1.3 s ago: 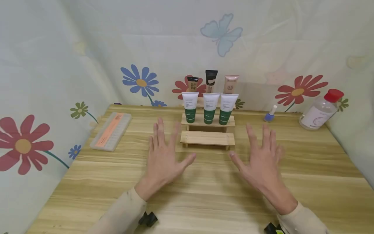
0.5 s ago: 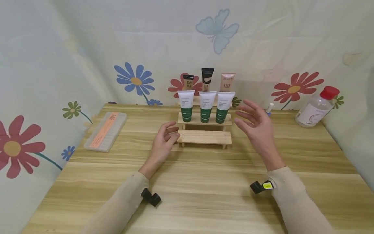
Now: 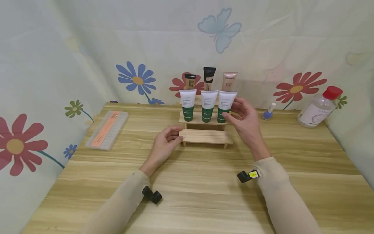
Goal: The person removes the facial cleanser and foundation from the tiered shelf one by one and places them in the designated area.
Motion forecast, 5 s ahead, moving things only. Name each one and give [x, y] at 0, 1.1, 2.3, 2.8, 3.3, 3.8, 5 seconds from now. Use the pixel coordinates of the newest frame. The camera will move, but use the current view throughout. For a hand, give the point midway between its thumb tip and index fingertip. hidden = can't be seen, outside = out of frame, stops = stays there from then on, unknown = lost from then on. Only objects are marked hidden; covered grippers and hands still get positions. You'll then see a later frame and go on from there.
white and green cleanser tube: [224, 107] [247, 98] [329, 112] [313, 132] [308, 138] [306, 141] [310, 141]
right hand: [222, 106] [242, 100] [324, 113] [306, 131] [302, 136] [304, 137] [302, 108]

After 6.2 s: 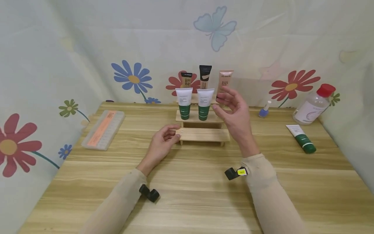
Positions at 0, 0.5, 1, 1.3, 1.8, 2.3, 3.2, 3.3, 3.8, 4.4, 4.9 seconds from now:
white and green cleanser tube: [205, 104] [204, 104] [204, 105] [211, 102] [241, 93] [288, 94] [284, 121] [282, 123] [276, 130] [272, 134] [274, 136]
right hand: [213, 97] [204, 103] [203, 105] [208, 102] [237, 94] [283, 95] [279, 120] [278, 123] [273, 127] [270, 132] [273, 130]

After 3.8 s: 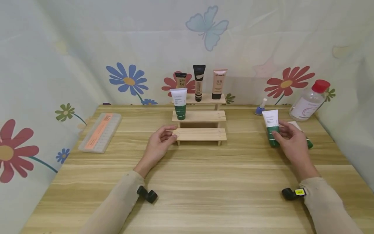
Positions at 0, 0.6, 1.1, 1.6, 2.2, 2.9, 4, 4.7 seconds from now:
white and green cleanser tube: [272, 127] [268, 132] [270, 133] stops
right hand: [269, 125] [267, 129] [269, 128] [276, 111] [248, 95] [201, 98] [178, 104] [182, 102]

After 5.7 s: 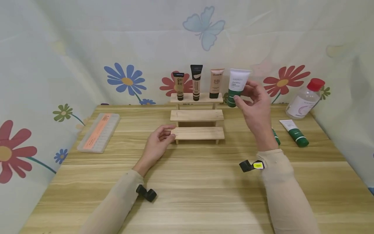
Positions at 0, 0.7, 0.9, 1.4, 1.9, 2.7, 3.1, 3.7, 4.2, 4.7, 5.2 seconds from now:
white and green cleanser tube: [236, 88] [258, 97] [254, 107] [246, 124] [244, 127] [242, 134] stops
right hand: [233, 89] [254, 98] [251, 106] [244, 123] [241, 125] [242, 127] [246, 118] [241, 100] [225, 89] [214, 83] [211, 83]

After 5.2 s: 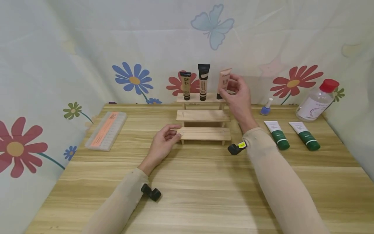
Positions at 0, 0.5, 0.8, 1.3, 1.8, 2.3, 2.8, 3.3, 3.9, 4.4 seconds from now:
pink BB cream tube: [223, 83] [222, 85] [226, 84] [243, 90] [258, 97] [289, 100] [318, 124] [334, 158] [331, 177] [329, 179]
right hand: [219, 83] [218, 85] [221, 85] [238, 90] [253, 95] [285, 98] [314, 122] [327, 153] [328, 167] [326, 169]

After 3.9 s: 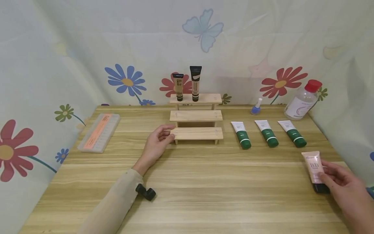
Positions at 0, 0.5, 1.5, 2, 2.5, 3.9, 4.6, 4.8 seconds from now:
tall black and beige foundation tube: [195, 83] [195, 83] [195, 83] [195, 83] [195, 83] [196, 83] [207, 85] [214, 89]
right hand: [314, 162] [312, 164] [315, 151] [280, 120] [241, 99] [191, 85] [202, 88] [209, 90]

